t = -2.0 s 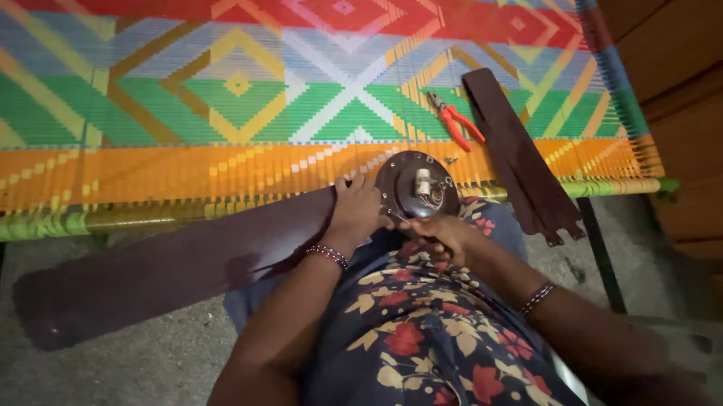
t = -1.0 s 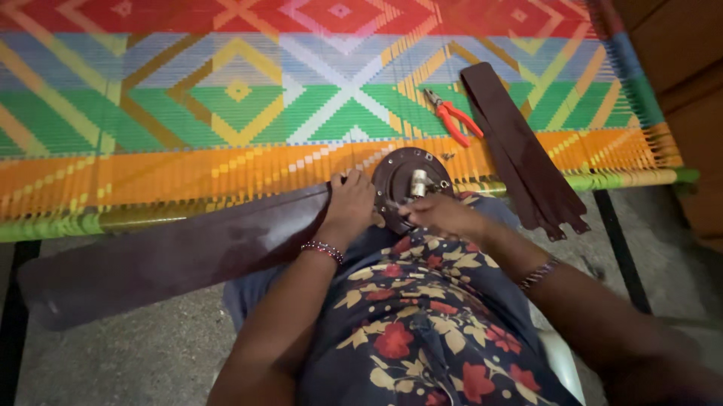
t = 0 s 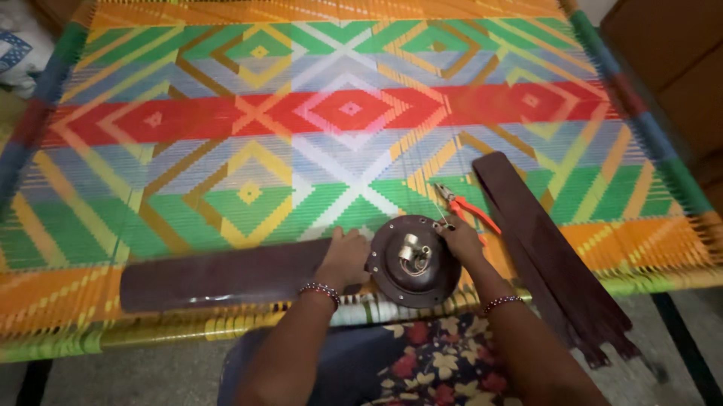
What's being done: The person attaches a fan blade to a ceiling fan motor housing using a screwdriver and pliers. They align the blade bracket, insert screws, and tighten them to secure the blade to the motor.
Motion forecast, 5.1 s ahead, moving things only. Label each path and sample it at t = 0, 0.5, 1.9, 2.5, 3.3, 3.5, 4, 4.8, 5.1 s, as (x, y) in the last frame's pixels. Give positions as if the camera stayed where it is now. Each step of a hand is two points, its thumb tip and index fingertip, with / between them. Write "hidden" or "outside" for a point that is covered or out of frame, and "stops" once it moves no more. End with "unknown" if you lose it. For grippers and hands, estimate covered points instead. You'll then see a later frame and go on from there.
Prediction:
round brown fan motor housing: (413, 261) (407, 252) (418, 243) stops
long brown fan blade: (232, 276) (234, 276) (305, 290) (305, 290) (264, 265) (259, 264) (253, 268) (252, 269) (252, 275)
thin screwdriver: (447, 224) (440, 214) (488, 239) (458, 242) (412, 267) (407, 266) (402, 271) (392, 275) (390, 275)
left hand: (363, 276)/(362, 259) (365, 265)/(362, 242) (311, 266)/(304, 258) (291, 249)/(287, 241) (371, 265)/(367, 243) (369, 259)/(368, 235) (371, 260)/(372, 241) stops
right hand: (436, 227)/(441, 222) (429, 221)/(434, 213) (485, 237)/(496, 225) (455, 256)/(459, 241) (428, 283)/(417, 266) (424, 282)/(411, 265) (421, 292)/(406, 270) (397, 295)/(394, 270) (395, 287)/(391, 272)

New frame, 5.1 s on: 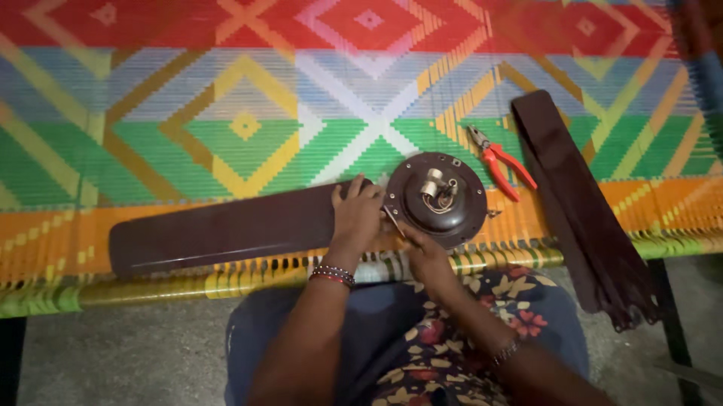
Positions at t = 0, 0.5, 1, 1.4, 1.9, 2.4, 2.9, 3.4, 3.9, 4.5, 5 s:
long brown fan blade: (239, 230) (243, 225) (216, 275) (221, 281) (216, 284) (220, 281) (236, 270) (229, 269) (241, 259) (237, 264) (238, 265)
thin screwdriver: (401, 231) (428, 224) (421, 225) (416, 231) (418, 227) (416, 241) (428, 238) (404, 236) (456, 248) (444, 223) (433, 213)
left hand: (379, 214)/(384, 195) (354, 190)/(347, 181) (358, 198)/(357, 200) (366, 197)/(355, 201) (367, 199)/(356, 203) (369, 200)/(357, 203) (386, 226)/(387, 202) (392, 229)/(393, 215) (389, 220)/(396, 196) (361, 213)/(355, 201) (355, 210)/(355, 201)
right hand: (407, 245)/(402, 227) (433, 240)/(432, 219) (434, 248)/(427, 223) (423, 245)/(422, 229) (427, 245)/(423, 226) (424, 244)/(415, 233) (438, 274)/(432, 238) (410, 243)/(407, 230) (463, 259)/(462, 246) (462, 230)/(454, 224) (428, 220)/(441, 200)

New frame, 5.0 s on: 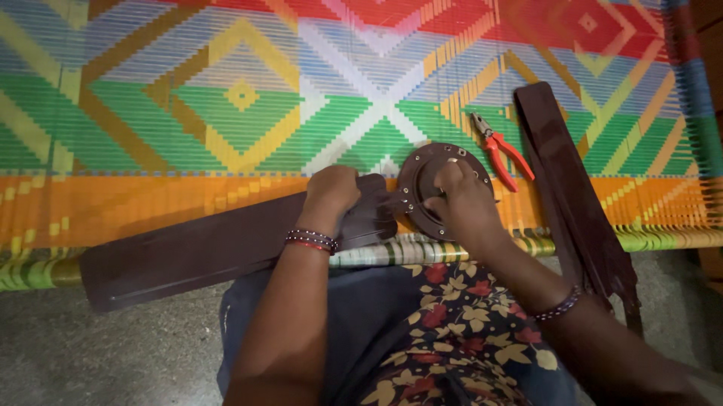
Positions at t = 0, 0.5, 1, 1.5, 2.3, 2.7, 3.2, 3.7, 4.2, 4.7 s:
long brown fan blade: (232, 242) (227, 243) (236, 237) (236, 237) (236, 237) (236, 237) (236, 237) (232, 233) (224, 248) (218, 252)
thin screwdriver: (435, 197) (442, 195) (437, 187) (436, 189) (438, 183) (430, 173) (441, 179) (438, 195) (434, 215) (440, 215)
left hand: (352, 193)/(352, 184) (377, 183)/(377, 173) (428, 198)/(431, 189) (427, 201)/(429, 186) (447, 174)/(455, 143) (436, 181)/(435, 125) (436, 186)/(451, 155) (356, 181)/(354, 177) (364, 177)/(360, 180) (372, 178)/(367, 180)
right hand: (429, 204)/(443, 185) (455, 192)/(465, 179) (441, 182)/(444, 166) (436, 185)/(436, 173) (457, 169)/(443, 191) (435, 154)/(433, 152) (433, 174)/(438, 158) (433, 201)/(436, 188) (447, 230)/(446, 226) (457, 235)/(451, 215)

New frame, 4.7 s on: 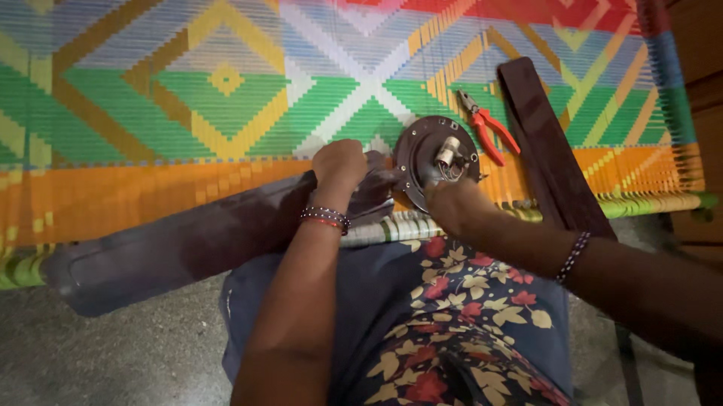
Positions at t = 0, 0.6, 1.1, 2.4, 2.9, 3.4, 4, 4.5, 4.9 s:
long brown fan blade: (215, 235) (261, 334) (261, 338) (250, 340) (251, 340) (257, 339) (248, 345) stops
thin screwdriver: (429, 191) (440, 207) (435, 201) (432, 202) (449, 202) (441, 199) (449, 190) (432, 183) (434, 183)
left hand: (361, 159)/(356, 161) (367, 195)/(361, 196) (377, 203)/(369, 197) (382, 191)/(381, 192) (379, 196)/(382, 184) (380, 199)/(382, 189) (378, 198)/(387, 182) stops
right hand: (446, 208)/(439, 190) (452, 220)/(439, 210) (454, 214)/(459, 210) (453, 216)/(435, 194) (467, 208)/(447, 198) (458, 210)/(460, 203) (460, 202)/(450, 186) (445, 194)/(440, 186) (448, 188)/(443, 183)

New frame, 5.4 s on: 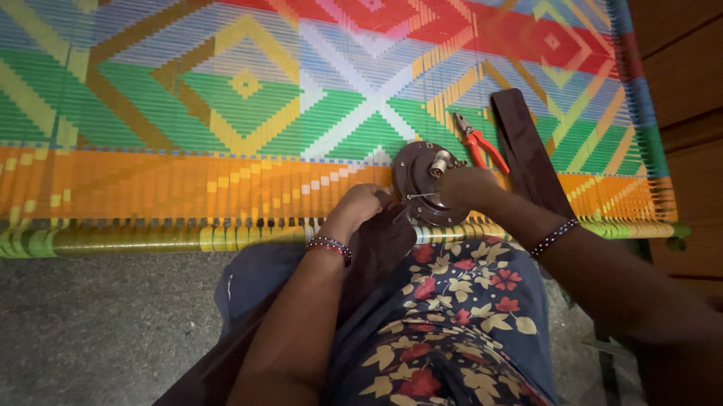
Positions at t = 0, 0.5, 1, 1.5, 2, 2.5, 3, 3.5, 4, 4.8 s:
thin screwdriver: (432, 195) (422, 199) (431, 204) (440, 202) (450, 200) (434, 220) (436, 217) (437, 210) (435, 199) (415, 196)
left hand: (388, 194)/(389, 202) (386, 196)/(386, 198) (379, 204)/(392, 195) (382, 206)/(388, 199) (376, 204)/(383, 193) (372, 208)/(381, 198) (372, 208)/(382, 197) (374, 205)/(382, 200) (382, 198)/(386, 196) (384, 198)/(386, 194)
right hand: (442, 198)/(451, 197) (443, 217)/(440, 211) (443, 212)/(440, 213) (418, 215)/(406, 204) (457, 215)/(448, 198) (444, 229)/(440, 220) (443, 223)/(441, 218) (446, 215)/(442, 210) (443, 203)/(437, 201) (435, 208)/(440, 197)

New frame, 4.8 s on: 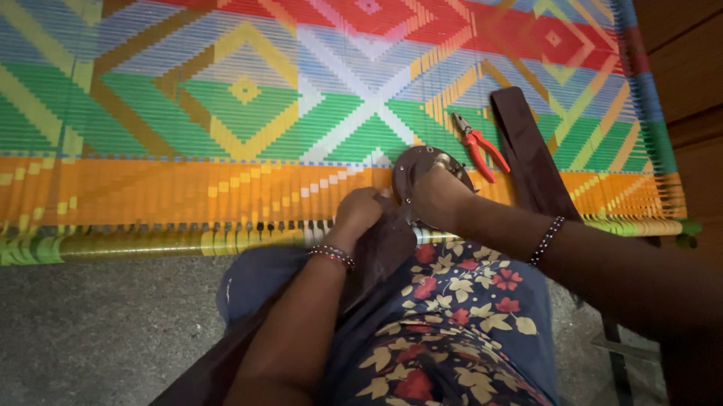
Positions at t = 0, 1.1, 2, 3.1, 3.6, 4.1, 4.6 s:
long brown fan blade: (249, 325) (246, 332) (221, 341) (221, 341) (221, 333) (222, 335) (222, 339)
thin screwdriver: (411, 196) (418, 183) (406, 185) (406, 183) (410, 188) stops
left hand: (382, 198)/(384, 194) (426, 174)/(425, 170) (408, 185)/(407, 182) (405, 187)/(414, 183) (402, 187)/(410, 186) (398, 187)/(402, 180) (405, 188)/(404, 181)
right hand: (432, 208)/(437, 197) (422, 168)/(438, 161) (410, 187)/(407, 176) (410, 178)/(421, 171) (417, 189)/(419, 179) (407, 186)/(407, 173) (416, 191)/(406, 180)

